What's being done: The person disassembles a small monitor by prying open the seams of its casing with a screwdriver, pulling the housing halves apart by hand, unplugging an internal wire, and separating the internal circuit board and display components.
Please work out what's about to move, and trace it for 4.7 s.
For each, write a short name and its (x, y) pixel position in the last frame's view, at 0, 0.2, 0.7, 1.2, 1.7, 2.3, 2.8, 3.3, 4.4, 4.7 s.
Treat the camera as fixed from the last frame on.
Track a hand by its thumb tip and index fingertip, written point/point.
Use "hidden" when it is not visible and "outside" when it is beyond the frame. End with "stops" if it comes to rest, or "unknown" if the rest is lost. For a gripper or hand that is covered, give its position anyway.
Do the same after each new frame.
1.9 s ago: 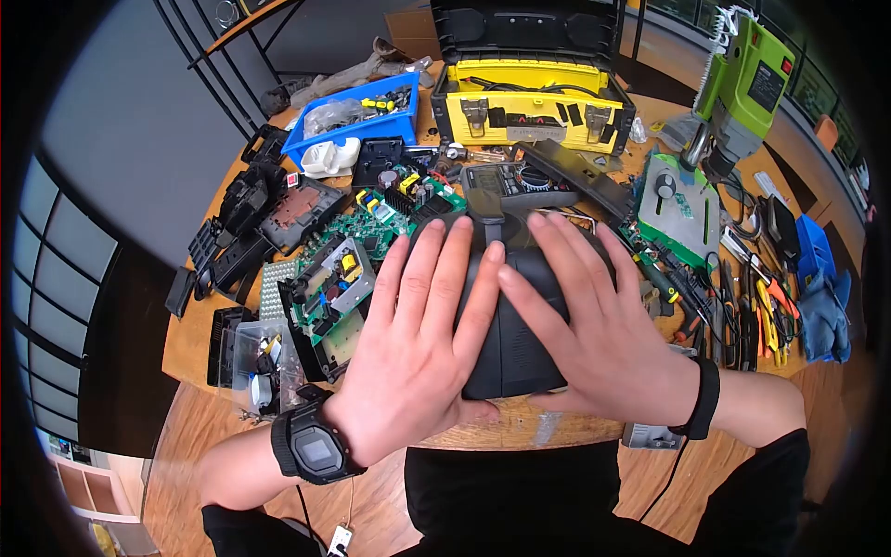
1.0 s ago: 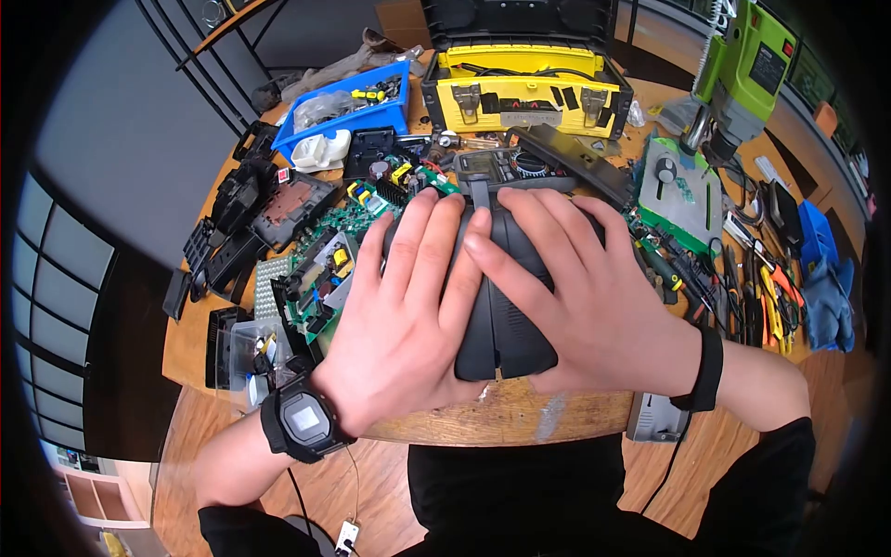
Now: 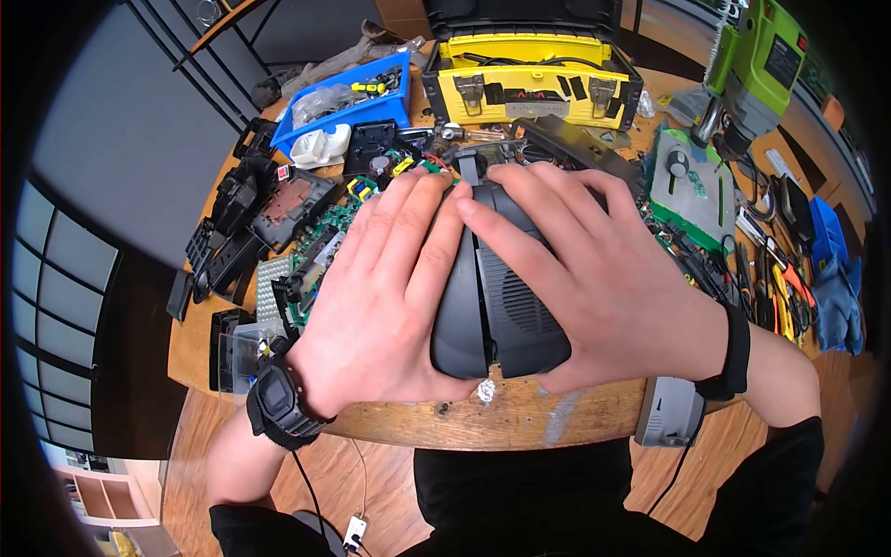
small dark gray monitor: (490, 276) (489, 275) (491, 277) (491, 274) (497, 291) (496, 301) (501, 302) (506, 304) (522, 304) (548, 296)
left hand: (459, 358)/(460, 191) (458, 357)/(459, 194) (460, 359)/(467, 189) (462, 356)/(457, 190) (478, 384)/(467, 245) (479, 404)/(465, 301) (459, 397)/(479, 375) (464, 407)/(485, 396) (469, 418)/(432, 350) (515, 435)/(411, 297)
right hand: (549, 360)/(474, 208) (548, 362)/(477, 212) (557, 355)/(493, 197) (550, 364)/(501, 200) (546, 398)/(511, 271) (560, 391)/(548, 231) (550, 409)/(479, 313) (557, 419)/(494, 340) (726, 324)/(723, 309) (742, 324)/(738, 316)

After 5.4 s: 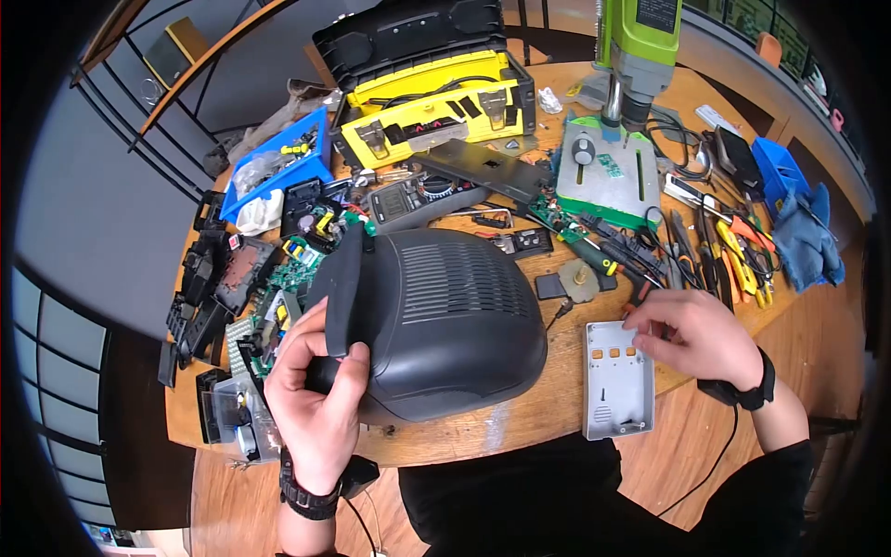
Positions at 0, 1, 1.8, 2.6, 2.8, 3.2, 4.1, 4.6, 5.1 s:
small dark gray monitor: (420, 323) (422, 347) (354, 437) (434, 384) (434, 367) (430, 362) (394, 370) (395, 373) (395, 377)
black screwdriver: hidden hidden hidden hidden hidden hidden hidden (535, 383) (408, 417)
thin black plastic frame: hidden (472, 279) (460, 310) (490, 267) stops
left hand: (359, 352)/(349, 353) (325, 373)/(307, 371) (209, 458)/(219, 452) (320, 404)/(294, 382) (325, 387)/(300, 369) (352, 419)/(315, 406) (324, 441)/(314, 393) (332, 448)/(326, 410) (339, 461)/(322, 420)
right hand: (644, 345)/(641, 328) (589, 354)/(575, 328) (519, 305)/(508, 286) (527, 438)/(522, 358) (523, 413)/(520, 331) (519, 399)/(511, 303) (625, 262)/(614, 241) (570, 408)/(578, 354) (433, 430)/(411, 404)

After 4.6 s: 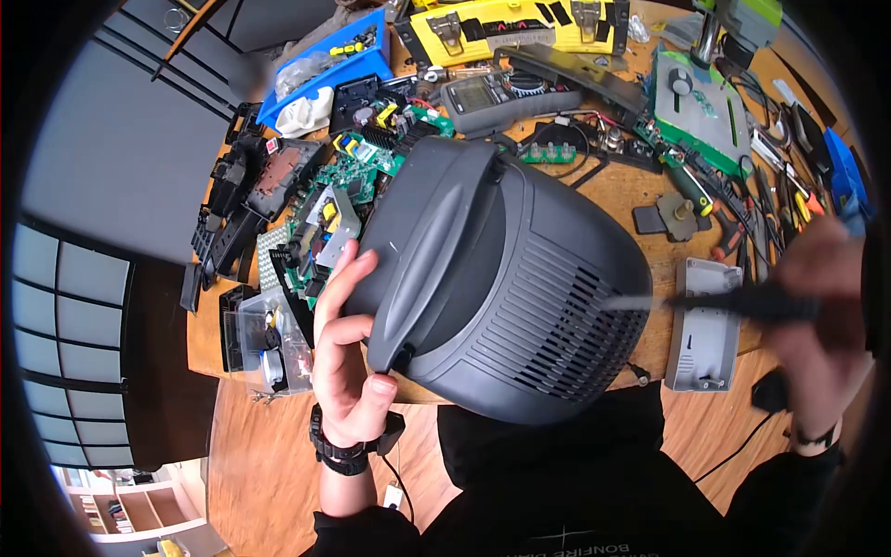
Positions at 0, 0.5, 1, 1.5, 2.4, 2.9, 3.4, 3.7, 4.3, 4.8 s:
black screwdriver: (724, 302) (532, 344) (525, 354) (523, 353) (525, 354) (516, 356) (516, 350) (507, 350) (495, 344) (519, 354)
left hand: (403, 387)/(391, 331) (417, 408)/(386, 345) unknown
right hand: (757, 340)/(788, 267) (558, 364)/(549, 323) (563, 377)/(555, 329) (549, 373)/(547, 326) (541, 384)/(557, 341) (538, 374)/(541, 351) (530, 384)/(545, 347) (529, 389)/(529, 355) (516, 375)/(521, 339) (504, 390)/(505, 318)

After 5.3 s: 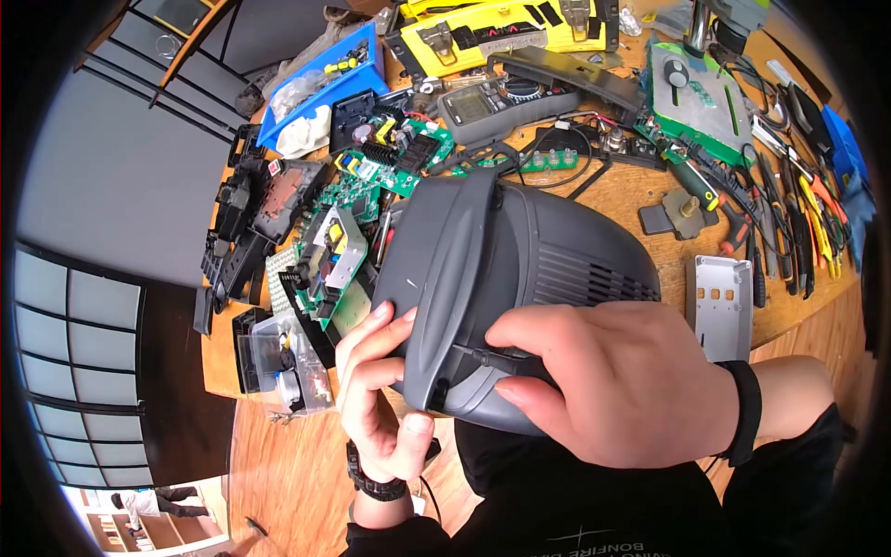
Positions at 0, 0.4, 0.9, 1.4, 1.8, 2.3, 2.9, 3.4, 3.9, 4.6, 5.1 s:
black screwdriver: (526, 366) (528, 371) (533, 373) (532, 374) (537, 372) (530, 362) (534, 365) (545, 373) (552, 352) (534, 360) (541, 365)
left hand: (434, 412)/(411, 374) (406, 404)/(407, 362) (413, 401)/(407, 360) (413, 396)/(408, 360) unknown
right hand: (530, 404)/(514, 345) (524, 402)/(518, 335) (533, 405)/(520, 342) (518, 391)/(507, 334) (520, 397)/(505, 321) (535, 393)/(507, 321) (527, 398)/(497, 312) (524, 388)/(500, 304) (561, 353)/(582, 337) (553, 382)/(560, 352) (554, 388)/(561, 356)

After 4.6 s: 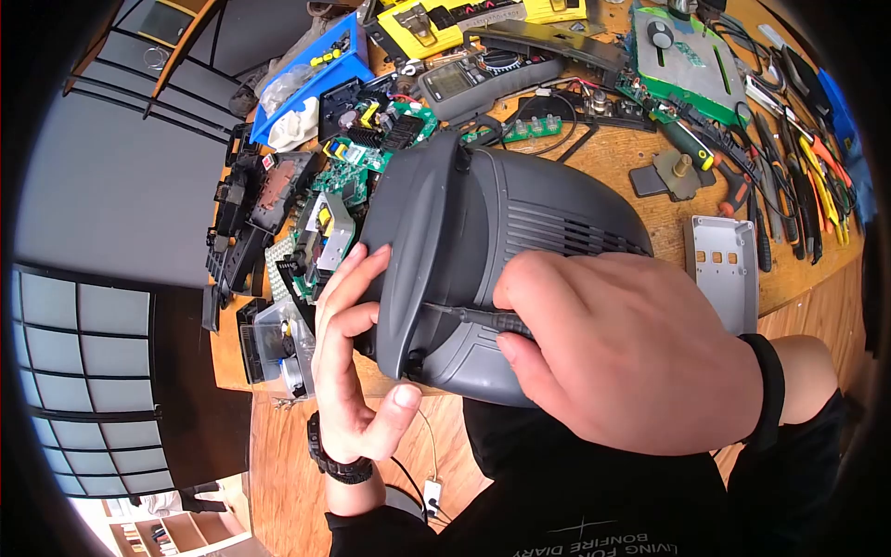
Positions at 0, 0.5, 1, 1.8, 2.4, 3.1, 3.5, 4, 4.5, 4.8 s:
left hand: (418, 379)/(388, 314) (415, 376)/(390, 313) (409, 374)/(387, 317) (408, 374)/(388, 316) (413, 373)/(387, 314) (380, 338)/(398, 303) (382, 326)/(403, 297) (405, 324)/(410, 291) stops
right hand: (530, 347)/(532, 312) (529, 352)/(531, 317) (529, 349)/(535, 312) (526, 358)/(534, 320) (512, 353)/(519, 315) (502, 365)/(492, 302) (505, 356)/(495, 289) (520, 366)/(503, 303) (525, 356)/(502, 285) (522, 350)/(495, 279)

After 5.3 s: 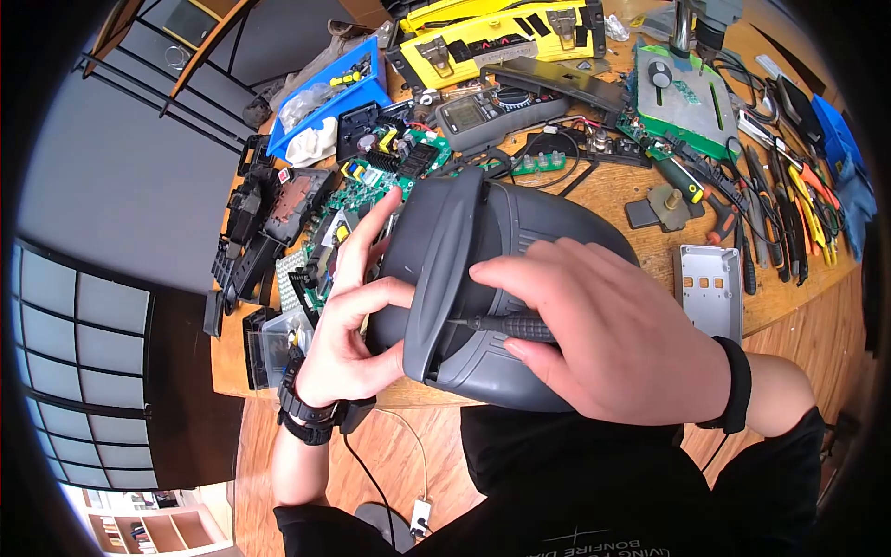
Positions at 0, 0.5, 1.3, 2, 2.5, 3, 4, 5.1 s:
black screwdriver: (529, 326) (537, 320) (518, 323) (507, 314) (503, 321) (489, 325) (513, 328) (529, 324)
left hand: (430, 337)/(425, 309) (421, 335)/(428, 313) (431, 389)/(419, 339) (431, 376)/(424, 346) (405, 373)/(405, 312) (408, 411)/(416, 318) (407, 394)/(406, 295) (400, 382)/(418, 308)
right hand: (526, 349)/(492, 275) (552, 340)/(532, 299) (546, 340)/(530, 311) (545, 329)/(531, 310) (538, 342)/(532, 322) (525, 349)/(529, 331) (532, 347)/(517, 309) (540, 343)/(536, 310)

